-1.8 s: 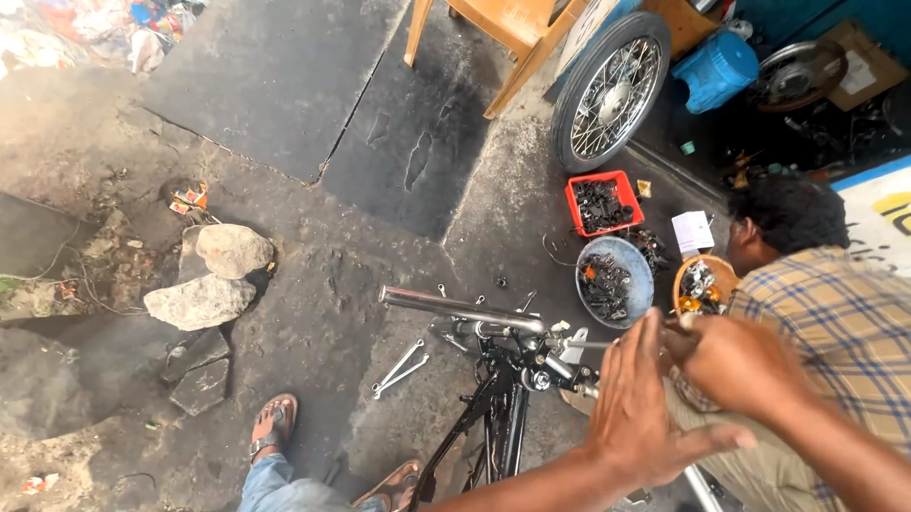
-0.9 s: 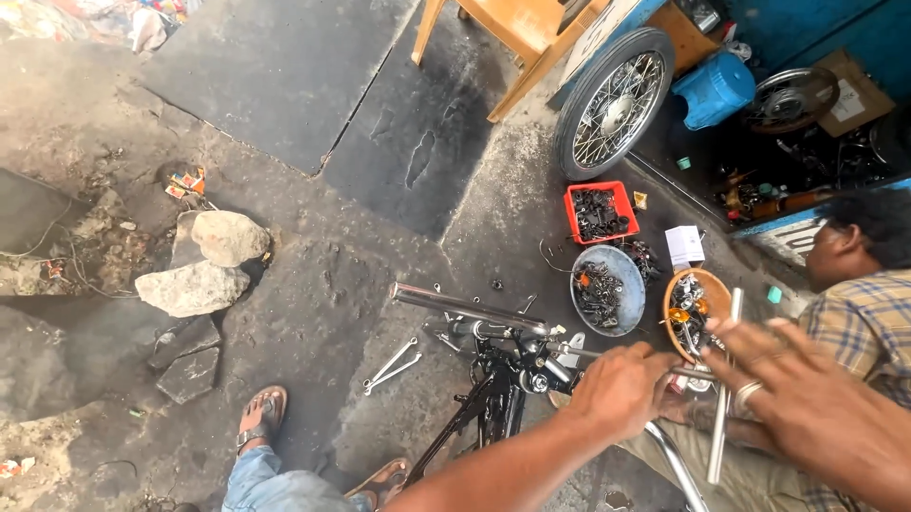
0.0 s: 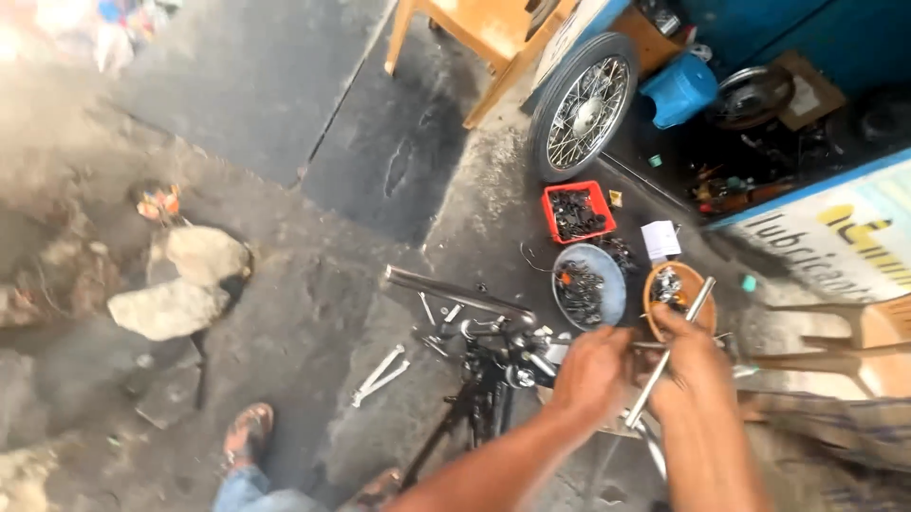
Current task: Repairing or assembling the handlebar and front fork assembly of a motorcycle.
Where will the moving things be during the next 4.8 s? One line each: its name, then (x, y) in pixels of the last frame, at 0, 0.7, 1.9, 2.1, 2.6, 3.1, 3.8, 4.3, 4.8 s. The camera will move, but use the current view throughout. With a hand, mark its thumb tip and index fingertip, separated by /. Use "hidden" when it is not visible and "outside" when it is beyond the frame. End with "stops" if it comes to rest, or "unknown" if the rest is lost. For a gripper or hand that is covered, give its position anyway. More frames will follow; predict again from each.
steel T-handle socket wrench: (660, 350) (665, 338) (606, 330) (610, 338) (653, 340) (604, 322) (591, 331) (593, 347) (614, 375)
chrome motorcycle handlebar: (538, 353) (538, 353) (531, 356) (532, 354) (543, 353) (537, 349) (522, 336) (523, 341) (527, 346)
left hand: (629, 362)/(628, 339) (614, 350)/(624, 327) (500, 342)/(503, 302) (484, 310)/(486, 304) (490, 322)/(496, 309) (485, 319)/(495, 308) (485, 326)/(493, 308) (490, 327)/(493, 300) (482, 335)/(484, 314)
right hand: (668, 310)/(666, 312) (667, 341)/(682, 328) (609, 351)/(599, 304) (609, 348)/(607, 309) (681, 303)/(688, 288) (612, 327)/(645, 313) (618, 315)/(629, 323) (608, 345)/(620, 318) (632, 388)/(642, 393)

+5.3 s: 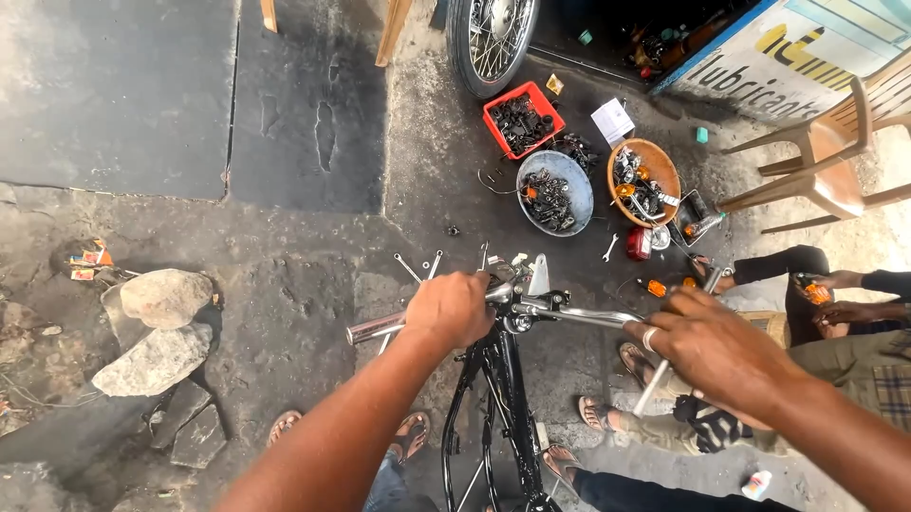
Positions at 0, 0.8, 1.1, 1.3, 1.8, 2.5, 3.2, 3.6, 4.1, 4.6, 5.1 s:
steel T-handle socket wrench: (626, 324) (627, 325) (628, 334) (630, 326) (639, 306) (610, 286) (699, 327) (700, 353) (660, 333) (701, 366) (671, 359)
left hand: (487, 311)/(480, 291) (490, 313)/(478, 290) (489, 313)/(478, 288) (487, 310)/(480, 289) (481, 308)/(478, 291) (485, 308)/(478, 289) (490, 310)/(477, 278) (489, 311)/(476, 276) (523, 355)/(537, 296) (650, 356)/(643, 356) (645, 353)/(644, 341)
right hand: (677, 340)/(631, 323) (676, 356)/(679, 359) (638, 356)/(670, 371) (626, 350)/(656, 353) (681, 332)/(671, 324) (622, 297)/(668, 316) (734, 383)/(738, 347) (740, 404)/(727, 366) (677, 344)/(690, 344) (748, 357)/(770, 315) (685, 390)/(714, 378)

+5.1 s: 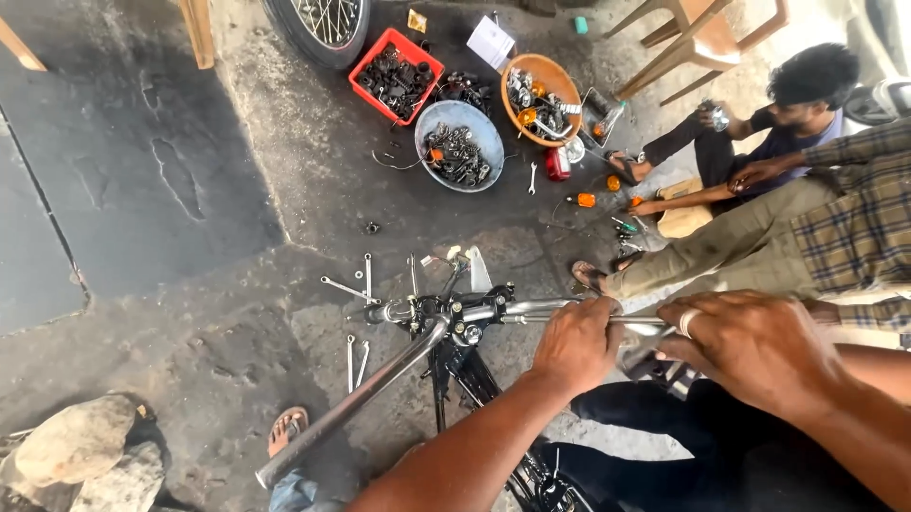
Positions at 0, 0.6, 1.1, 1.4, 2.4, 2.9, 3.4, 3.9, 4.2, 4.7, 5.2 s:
steel T-handle socket wrench: (643, 320) (679, 313) (623, 274) (614, 290) (611, 259) (557, 261) (536, 284) (549, 236) (569, 252) (562, 281) (538, 255)
left hand: (617, 324)/(611, 308) (676, 291)/(678, 275) (713, 212)/(674, 237) (621, 223)/(610, 221) (598, 253)/(582, 233) (534, 266)/(523, 272) (611, 220)/(606, 241) (558, 223)/(460, 182) (609, 180)/(593, 120) (545, 300)/(535, 228) (573, 151)/(563, 149)
right hand: (667, 352)/(689, 324) (671, 313)/(698, 296) (707, 300)/(721, 260) (641, 303)/(647, 236) (631, 233)/(638, 199) (596, 242)/(612, 217) (691, 237)/(656, 229) (583, 192)/(600, 225) (589, 296)/(562, 320) (562, 199)/(563, 191) (542, 322)/(552, 328)

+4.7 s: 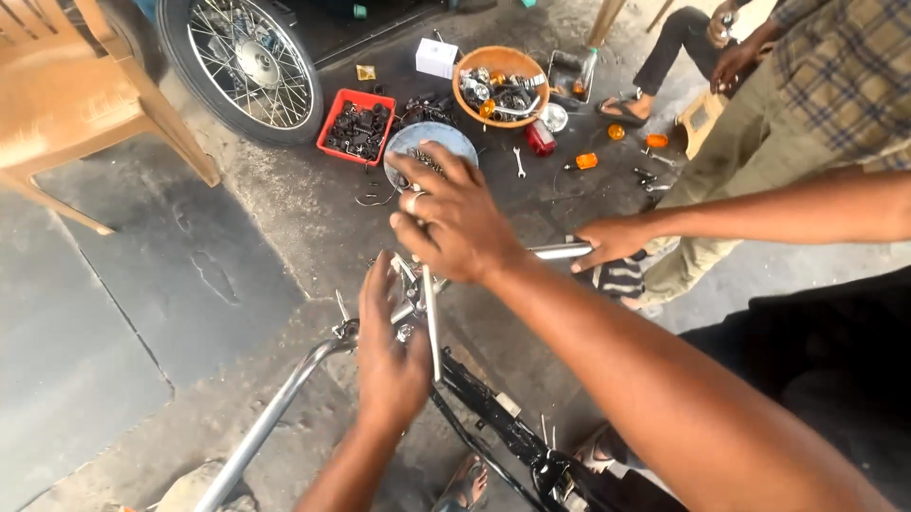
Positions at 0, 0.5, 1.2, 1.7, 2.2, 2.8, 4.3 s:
steel T-handle socket wrench: (428, 292) (415, 272) (468, 272) (545, 297) (557, 301) (549, 309) (577, 307)
left hand: (416, 313)/(382, 252) (417, 171)/(423, 170) (459, 282)/(457, 249) (521, 309)/(526, 289) (522, 316)/(523, 301) (526, 323)/(527, 307) (552, 318)/(550, 308)
right hand: (401, 219)/(412, 210) (429, 334)/(453, 337) (480, 276)/(502, 263) (581, 303)/(520, 270) (566, 289)/(576, 244) (553, 280)/(551, 240) (579, 299)/(603, 304)

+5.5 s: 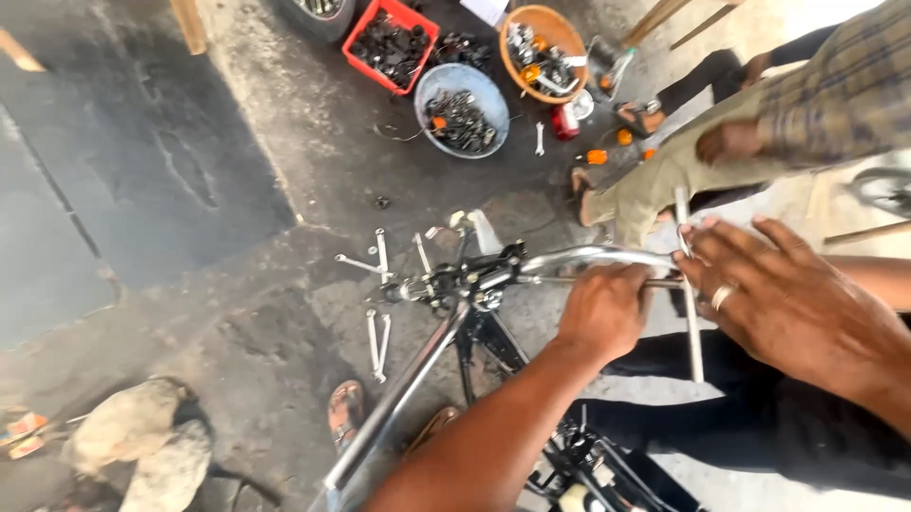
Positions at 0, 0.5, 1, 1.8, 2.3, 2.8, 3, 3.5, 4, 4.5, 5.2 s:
steel T-handle socket wrench: (672, 283) (670, 281) (689, 262) (617, 219) (632, 264) (582, 261) (581, 211) (679, 225) (615, 219) (621, 224) (573, 218)
left hand: (647, 285)/(644, 275) (656, 285)/(646, 284) (678, 292)/(671, 247) (618, 208)/(653, 185) (679, 259)/(622, 217) (670, 248)/(661, 287) (604, 154)/(590, 187) (665, 265)/(664, 255) (655, 287)/(581, 264) (655, 171)/(645, 191) (529, 92)/(512, 92)
right hand: (691, 307)/(685, 256) (742, 265)/(766, 245) (686, 234)/(678, 272) (696, 330)/(667, 328) (659, 268)/(653, 274) (665, 276)/(662, 265) (712, 321)/(680, 282) (704, 284)/(680, 273) (630, 179)/(655, 193) (720, 195)/(692, 160) (621, 219)/(640, 255)

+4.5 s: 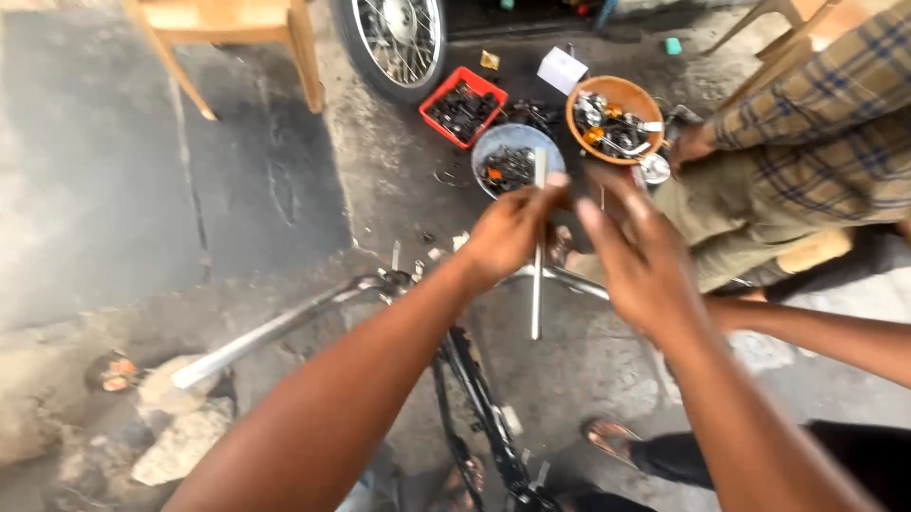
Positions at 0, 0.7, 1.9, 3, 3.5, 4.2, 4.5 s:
steel T-handle socket wrench: (539, 242) (508, 235) (562, 263) (606, 319) (575, 303) (568, 319) (578, 330)
left hand: (566, 190)/(574, 215) (449, 109)/(449, 113) (556, 287)/(548, 276) (555, 307)/(564, 296) (537, 298)/(544, 283) (534, 321)/(543, 313) (534, 326)/(549, 318)
right hand: (587, 206)/(586, 178) (569, 248)/(595, 291) (545, 256)/(569, 290) (618, 279)/(615, 277) (602, 336)/(622, 290) (561, 313)/(592, 298) (576, 311)/(626, 293)

